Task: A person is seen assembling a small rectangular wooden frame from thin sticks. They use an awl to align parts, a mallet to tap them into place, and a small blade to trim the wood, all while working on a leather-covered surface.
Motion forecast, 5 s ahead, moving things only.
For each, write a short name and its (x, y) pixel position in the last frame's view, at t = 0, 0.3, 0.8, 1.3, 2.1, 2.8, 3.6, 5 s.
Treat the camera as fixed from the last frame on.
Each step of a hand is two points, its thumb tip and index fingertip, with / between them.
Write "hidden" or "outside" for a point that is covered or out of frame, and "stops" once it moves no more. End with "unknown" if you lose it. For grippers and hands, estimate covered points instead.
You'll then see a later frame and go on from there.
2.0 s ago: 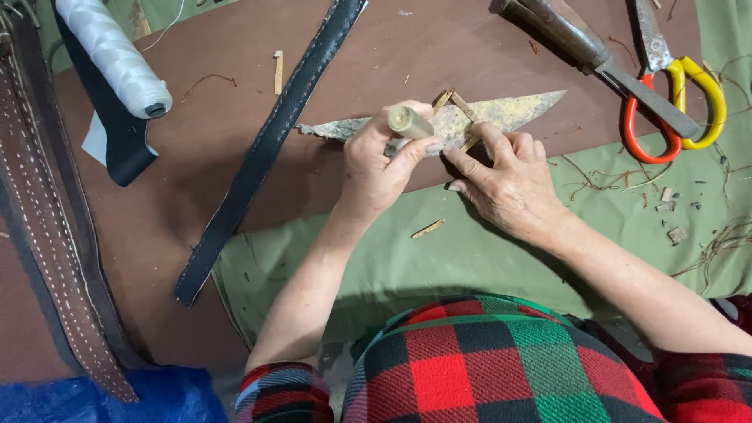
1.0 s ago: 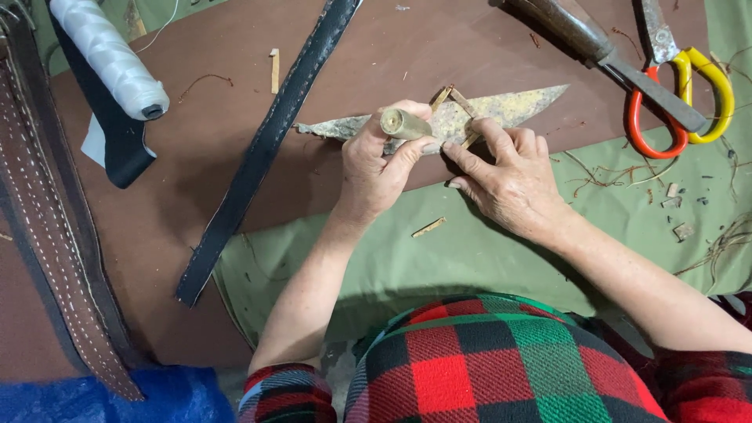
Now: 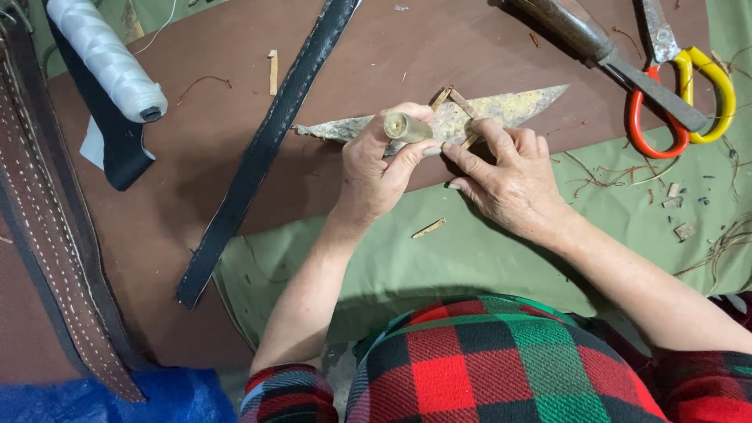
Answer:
wooden-handled awl: (411, 128) (410, 127) (413, 129) (412, 128) (410, 124) (411, 127) (413, 130) (426, 114)
right hand: (449, 178)/(445, 145) (449, 179)/(444, 144) (450, 179)/(444, 145) (449, 179)/(444, 144) (449, 178)/(444, 144) (449, 179)/(445, 144) (449, 180)/(445, 144) (622, 69)/(643, 37)

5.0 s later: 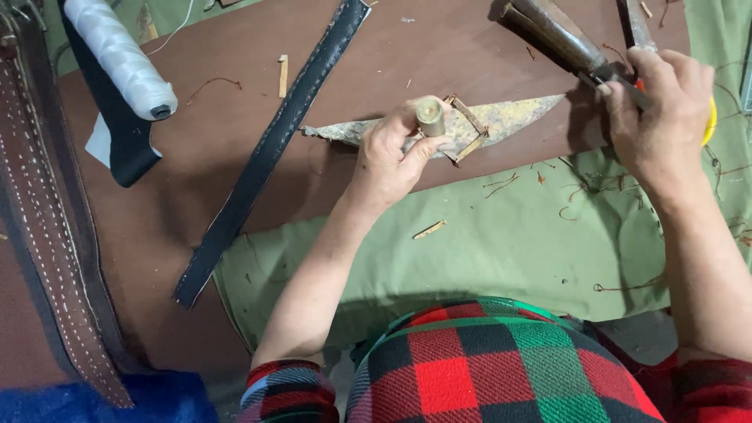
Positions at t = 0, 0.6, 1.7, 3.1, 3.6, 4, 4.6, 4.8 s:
wooden-handled awl: (431, 119) (439, 123) (440, 124) (422, 134) (419, 144) stops
metal chisel with thick brown handle: (584, 59) (594, 22) hidden (571, 56) stops
left hand: (443, 137)/(440, 115) (451, 143)/(443, 113) (445, 142)/(441, 120) (444, 146)/(440, 119) (435, 151)/(434, 126) (436, 152)/(436, 125) stops
right hand: (612, 85)/(630, 55) (602, 68)/(626, 56) (677, 138)/(659, 112) outside outside outside outside outside

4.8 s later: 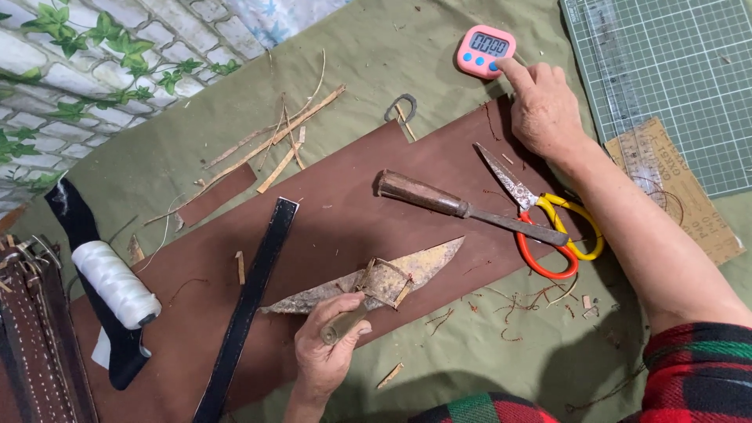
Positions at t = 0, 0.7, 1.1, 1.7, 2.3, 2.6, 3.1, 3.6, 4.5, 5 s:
wooden-handled awl: (345, 322) (346, 324) (345, 323) (347, 327) (346, 326) (347, 325) (352, 321) (363, 311) (372, 318) (383, 306)
pink digital timer: (486, 52) (486, 52) (457, 57) (446, 62) (457, 48) (457, 48) (457, 48) hidden hidden hidden
mottled blade-shaped piece: (380, 282) (380, 282) (380, 282) (380, 282) (380, 282) (380, 282) (380, 282) (380, 282) (341, 309) (330, 318)
left hand: (368, 322)/(357, 302) (370, 323)/(358, 306) (369, 323)/(357, 305) (369, 324)/(358, 307) (369, 324)/(358, 306) (372, 323)/(358, 306) (367, 317)/(361, 304) (376, 312)/(366, 295) (353, 301)/(351, 296) (378, 309)/(372, 297)
right hand: (535, 97)/(501, 65) (494, 93)/(529, 28) (483, 87)/(489, 32) (459, 105)/(432, 89) (522, 76)/(493, 47) (512, 75)/(477, 51) (509, 90)/(488, 60) (366, 341)/(342, 288) (377, 338)/(372, 306) (399, 321)/(389, 292)

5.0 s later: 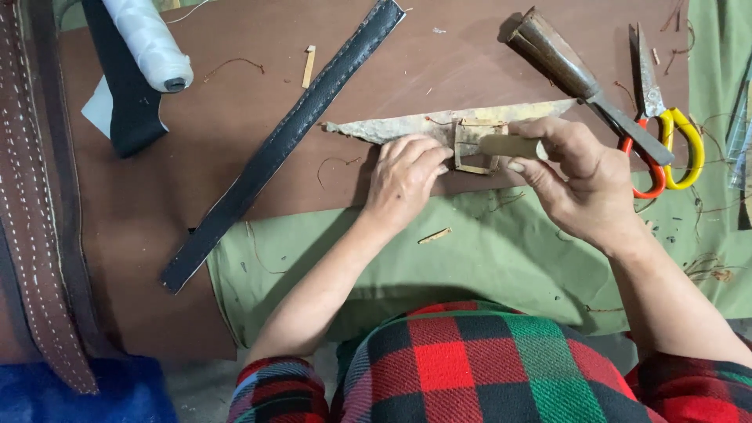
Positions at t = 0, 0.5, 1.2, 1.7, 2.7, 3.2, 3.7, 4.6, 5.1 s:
wooden-handled awl: (505, 146) (548, 118) (499, 170) (491, 182) (486, 181) stops
small rectangular stick frame: (476, 147) (471, 155) (438, 136) (443, 143) stops
left hand: (445, 171)/(450, 154) (441, 156)/(451, 141) (438, 136)/(437, 120) (439, 141)/(440, 127) (438, 140)/(441, 127) (439, 141)/(444, 128) stops
right hand: (516, 167)/(526, 129) (568, 118)/(590, 99) (496, 186)/(500, 155) (498, 191)/(489, 175) (492, 186)/(480, 178) (487, 185)/(481, 181) (484, 188)/(472, 186) (482, 188)/(470, 191) (471, 186)/(473, 175)

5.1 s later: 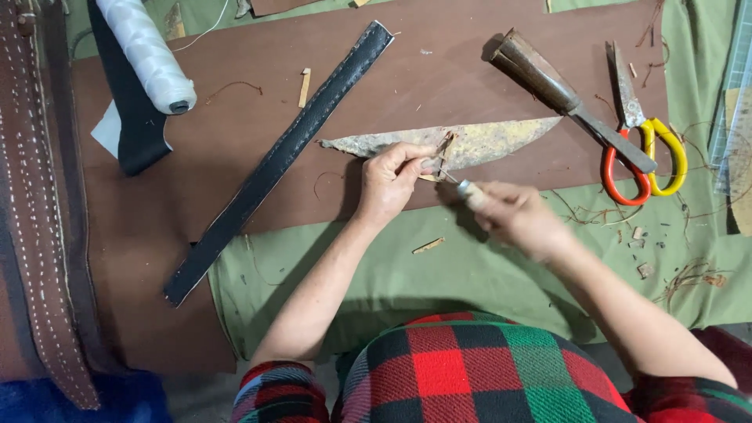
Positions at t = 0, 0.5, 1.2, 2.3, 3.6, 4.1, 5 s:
wooden-handled awl: (472, 194) (482, 179) (483, 162) (483, 186) (524, 143) (506, 194) (553, 182)
small rectangular stick frame: (435, 156) (438, 151) (435, 158) (434, 157) (434, 156) (441, 159) (455, 162)
left hand: (430, 157)/(436, 147) (423, 153)/(419, 148) (424, 153)/(424, 153) (420, 147)/(424, 147) (417, 145)/(423, 150) (425, 152)/(428, 151) (437, 155)/(438, 151)
right hand: (462, 196)/(463, 186) (493, 180)/(482, 177) (494, 179)/(484, 164) (485, 171)/(472, 188) (529, 162)/(537, 135) (436, 135)/(433, 125) (545, 204)/(564, 172)

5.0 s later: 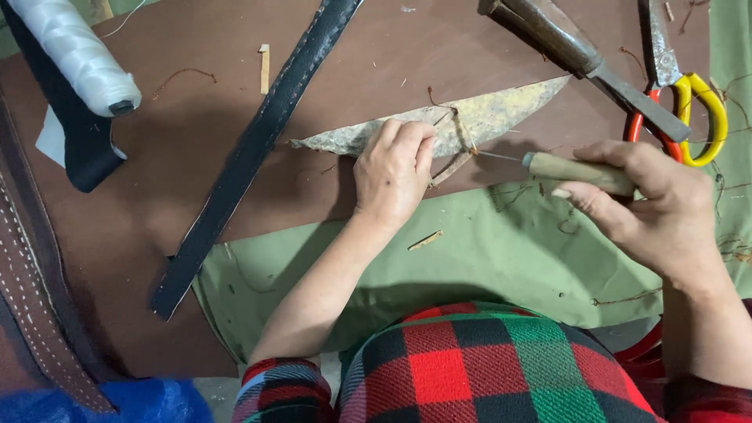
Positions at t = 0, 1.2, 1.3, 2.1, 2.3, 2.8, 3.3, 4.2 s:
wooden-handled awl: (566, 170) (542, 67) (533, 68) (527, 73) (526, 74) (475, 96) (495, 49) (501, 129)
right hand: (556, 195)/(579, 155) (516, 76)/(498, 77) (503, 73)/(493, 76) (494, 76)/(487, 84) (490, 79)/(486, 82) (439, 120)/(449, 98) (454, 81)/(453, 93) (468, 134)/(467, 120)

